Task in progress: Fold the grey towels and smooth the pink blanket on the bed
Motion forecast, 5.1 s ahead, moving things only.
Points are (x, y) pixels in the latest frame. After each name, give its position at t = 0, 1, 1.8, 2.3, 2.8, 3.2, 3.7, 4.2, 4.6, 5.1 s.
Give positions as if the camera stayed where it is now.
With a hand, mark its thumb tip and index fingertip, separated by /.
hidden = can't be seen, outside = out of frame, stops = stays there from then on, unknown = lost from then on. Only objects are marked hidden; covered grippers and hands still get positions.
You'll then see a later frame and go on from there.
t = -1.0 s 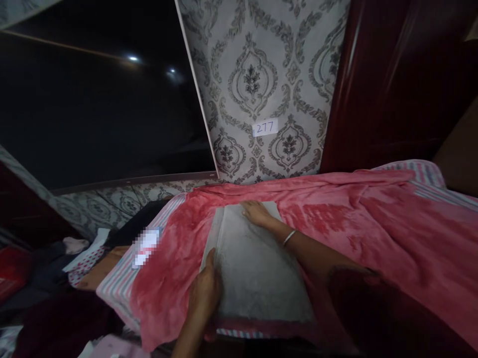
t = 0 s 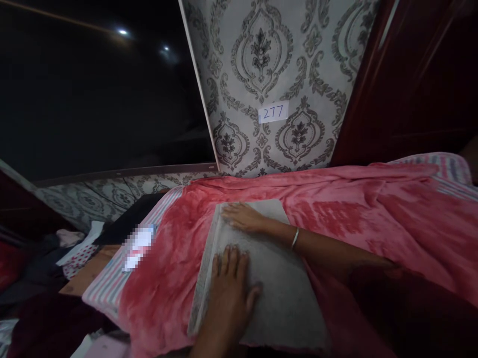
grey towel: (258, 268) (255, 267) (326, 261) (328, 264) (334, 265) stops
left hand: (253, 285)/(248, 256) (208, 295)/(198, 278) (212, 190)/(206, 189) (270, 231)/(266, 215) (281, 244)/(272, 225) (280, 243)/(272, 223) (283, 222)/(279, 209) (275, 221)/(270, 208) (263, 241)/(259, 226) (257, 241)/(258, 225)
right hand: (229, 224)/(220, 215) (239, 213)/(240, 205) (356, 182)/(347, 184) (355, 235)/(352, 215) (323, 246)/(322, 224) (343, 241)/(341, 222) (302, 221)/(302, 207) (303, 222)/(304, 208) (303, 223)/(303, 209) (297, 256)/(297, 234)

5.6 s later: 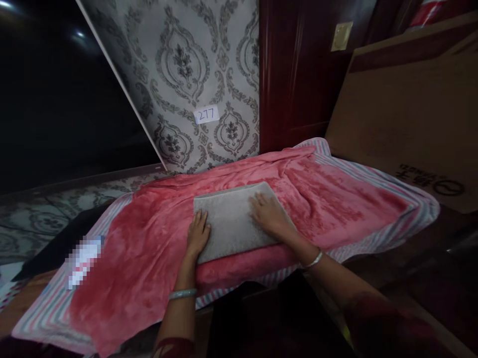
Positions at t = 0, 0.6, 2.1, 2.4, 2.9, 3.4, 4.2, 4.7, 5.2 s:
left hand: (208, 225)/(207, 213) (209, 224)/(207, 213) (218, 240)/(213, 225) (216, 242)/(213, 228) (216, 243)/(213, 229) (213, 210)/(213, 201) (213, 207)/(210, 199) (210, 205)/(206, 199) (217, 230)/(215, 218)
right hand: (248, 214)/(247, 200) (245, 202)/(246, 191) (271, 222)/(267, 211) (221, 226)/(213, 215) (215, 212)/(212, 201) (217, 209)/(213, 201) (250, 194)/(251, 186) (261, 192)/(261, 183) (243, 226)/(240, 211)

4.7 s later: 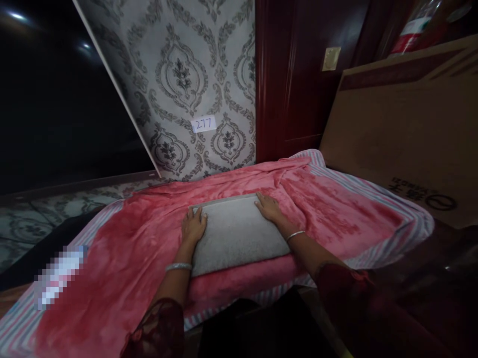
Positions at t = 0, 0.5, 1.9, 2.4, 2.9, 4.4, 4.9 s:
grey towel: (235, 232) (235, 232) (226, 217) (226, 230) (226, 240) stops
left hand: (204, 215)/(200, 208) (210, 242)/(209, 229) (174, 233)/(174, 229) unknown
right hand: (256, 202)/(257, 193) (237, 238)/(234, 222) (278, 206)/(274, 201) unknown

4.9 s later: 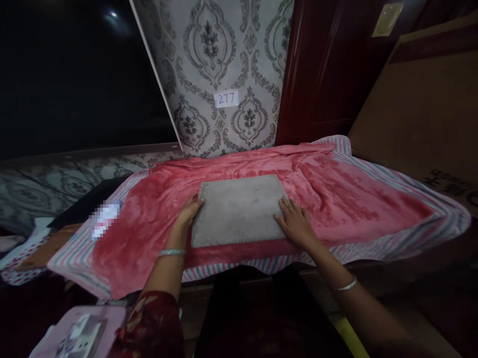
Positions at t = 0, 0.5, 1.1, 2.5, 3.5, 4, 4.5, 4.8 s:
right hand: (277, 215)/(279, 203) (209, 238)/(209, 217) (284, 223)/(287, 209) (204, 196)/(201, 189) (206, 236)/(200, 221) (231, 244)/(222, 225) (229, 232)/(227, 213) (253, 228)/(254, 210)

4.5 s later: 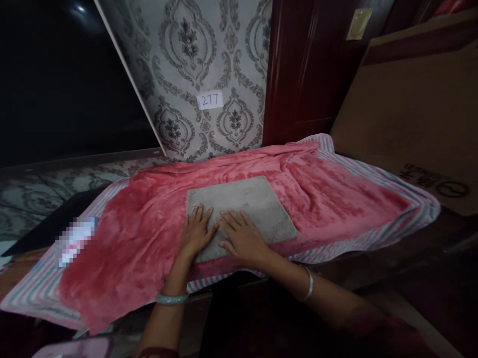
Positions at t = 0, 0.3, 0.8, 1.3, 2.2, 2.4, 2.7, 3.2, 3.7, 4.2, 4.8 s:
left hand: (216, 225)/(212, 210) (216, 224)/(212, 210) (218, 226)/(209, 209) (217, 226)/(208, 210) (206, 217)/(206, 207) (208, 217)/(208, 208) (210, 227)/(210, 212) (216, 236)/(212, 220) (217, 237)/(212, 220) (217, 239)/(212, 221) (215, 224)/(209, 210)
right hand: (221, 244)/(217, 223) (246, 236)/(245, 216) (241, 212)/(237, 195) (253, 186)/(254, 179) (241, 223)/(243, 208) (266, 220)/(267, 205) (227, 252)/(222, 229) (274, 247)/(272, 222) (237, 241)/(232, 222) (275, 223)/(273, 209) (201, 209)/(196, 200)

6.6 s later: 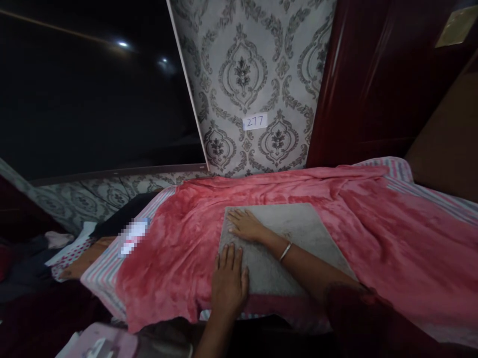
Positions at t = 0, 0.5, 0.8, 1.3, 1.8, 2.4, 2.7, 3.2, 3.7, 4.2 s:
grey towel: (278, 247) (278, 247) (278, 247) (278, 247) (278, 247) (278, 250) (276, 249) (275, 248) (276, 248) (265, 233)
left hand: (241, 268)/(241, 249) (240, 269)/(242, 250) (237, 270)/(234, 253) (237, 289)/(236, 263) (216, 280)/(228, 258) (207, 275)/(230, 255) (208, 273)/(231, 257) (207, 275)/(232, 255) (208, 271)/(233, 254) (216, 267)/(228, 248)
right hand: (228, 231)/(225, 217) (229, 228)/(223, 218) (231, 255)/(221, 241) (275, 308)/(252, 286) (348, 287)/(339, 254) (349, 280)/(335, 248) (349, 276)/(334, 249) (350, 271)/(332, 248) (342, 256)/(326, 240) (326, 215)/(314, 205)

